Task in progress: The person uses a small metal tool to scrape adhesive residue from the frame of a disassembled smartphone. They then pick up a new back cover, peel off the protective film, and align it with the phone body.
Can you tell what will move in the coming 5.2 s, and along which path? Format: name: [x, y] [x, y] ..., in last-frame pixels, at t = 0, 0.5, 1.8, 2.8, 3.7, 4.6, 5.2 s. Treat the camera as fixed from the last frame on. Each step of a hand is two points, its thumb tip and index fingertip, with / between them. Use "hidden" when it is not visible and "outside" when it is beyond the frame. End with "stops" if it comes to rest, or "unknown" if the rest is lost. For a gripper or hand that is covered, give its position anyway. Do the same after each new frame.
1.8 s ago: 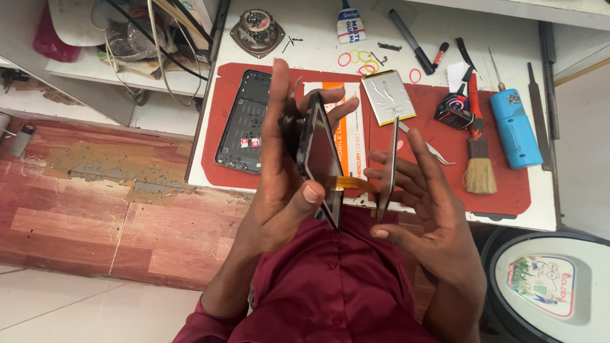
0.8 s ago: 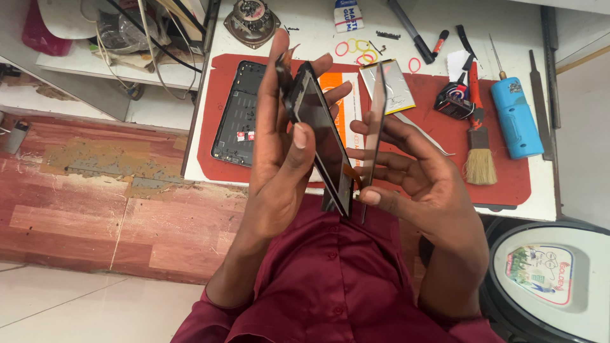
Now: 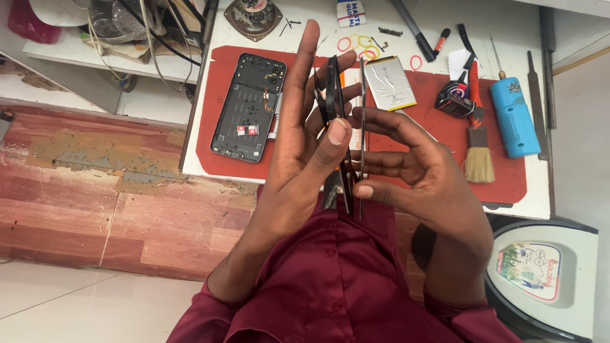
replacement phone screen with printed film: [362, 137] [362, 133] [342, 131] [341, 127] [337, 140] [346, 143] [332, 138]
left hand: [342, 126]/[303, 46] [350, 130]/[310, 51] [323, 120]/[305, 61] [325, 144]/[294, 64] [343, 129]/[292, 53] [325, 113]/[283, 53] [255, 100]/[236, 55]
right hand: [361, 191]/[361, 114] [361, 187]/[363, 111] [346, 189]/[352, 111] [338, 198]/[354, 113] [326, 192]/[369, 120] [337, 178]/[389, 117] [409, 188]/[411, 162]

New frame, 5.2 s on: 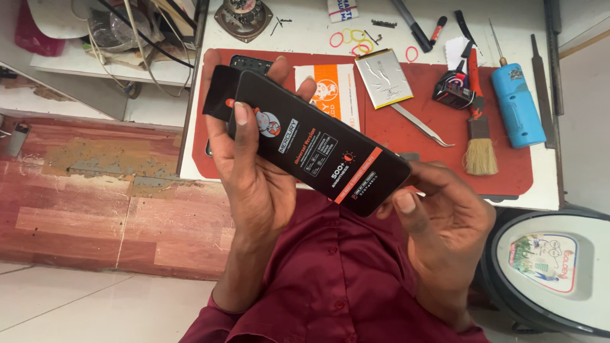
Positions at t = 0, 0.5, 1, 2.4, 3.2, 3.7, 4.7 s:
disassembled phone body with black flap: [313, 141] [314, 144] [317, 144] [330, 160] [316, 180] [307, 161] [300, 154]
replacement phone screen with printed film: [319, 145] [319, 146] [323, 147] [336, 165] hidden hidden hidden
left hand: [237, 111]/[219, 64] [236, 119]/[206, 73] [245, 127]/[209, 76] [275, 152]/[252, 97] [262, 172]/[303, 101] [254, 159]/[313, 99] [237, 130]/[329, 112]
right hand: [401, 192]/[403, 165] [394, 183]/[401, 172] [400, 178]/[405, 169] [367, 191]/[375, 176] [354, 216]/[367, 202] [347, 187]/[360, 172] [341, 204]/[351, 184]

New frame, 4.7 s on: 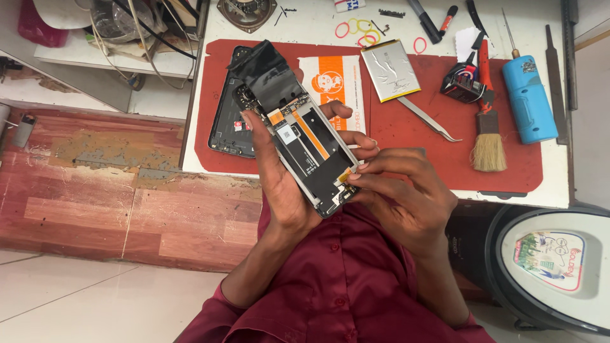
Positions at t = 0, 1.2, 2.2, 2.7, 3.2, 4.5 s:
disassembled phone body with black flap: [303, 148] [298, 143] [299, 145] [297, 145] [302, 148] [323, 159]
left hand: [239, 122]/[334, 105] [243, 129]/[330, 121] [248, 130]/[325, 117] [245, 132]/[320, 118] [242, 130]/[335, 130] [316, 173]/[299, 138]
right hand: [345, 198]/[356, 178] [349, 183]/[349, 176] [352, 178]/[354, 173] [347, 185]/[345, 177] [355, 189]/[357, 179] [338, 164]/[353, 130]

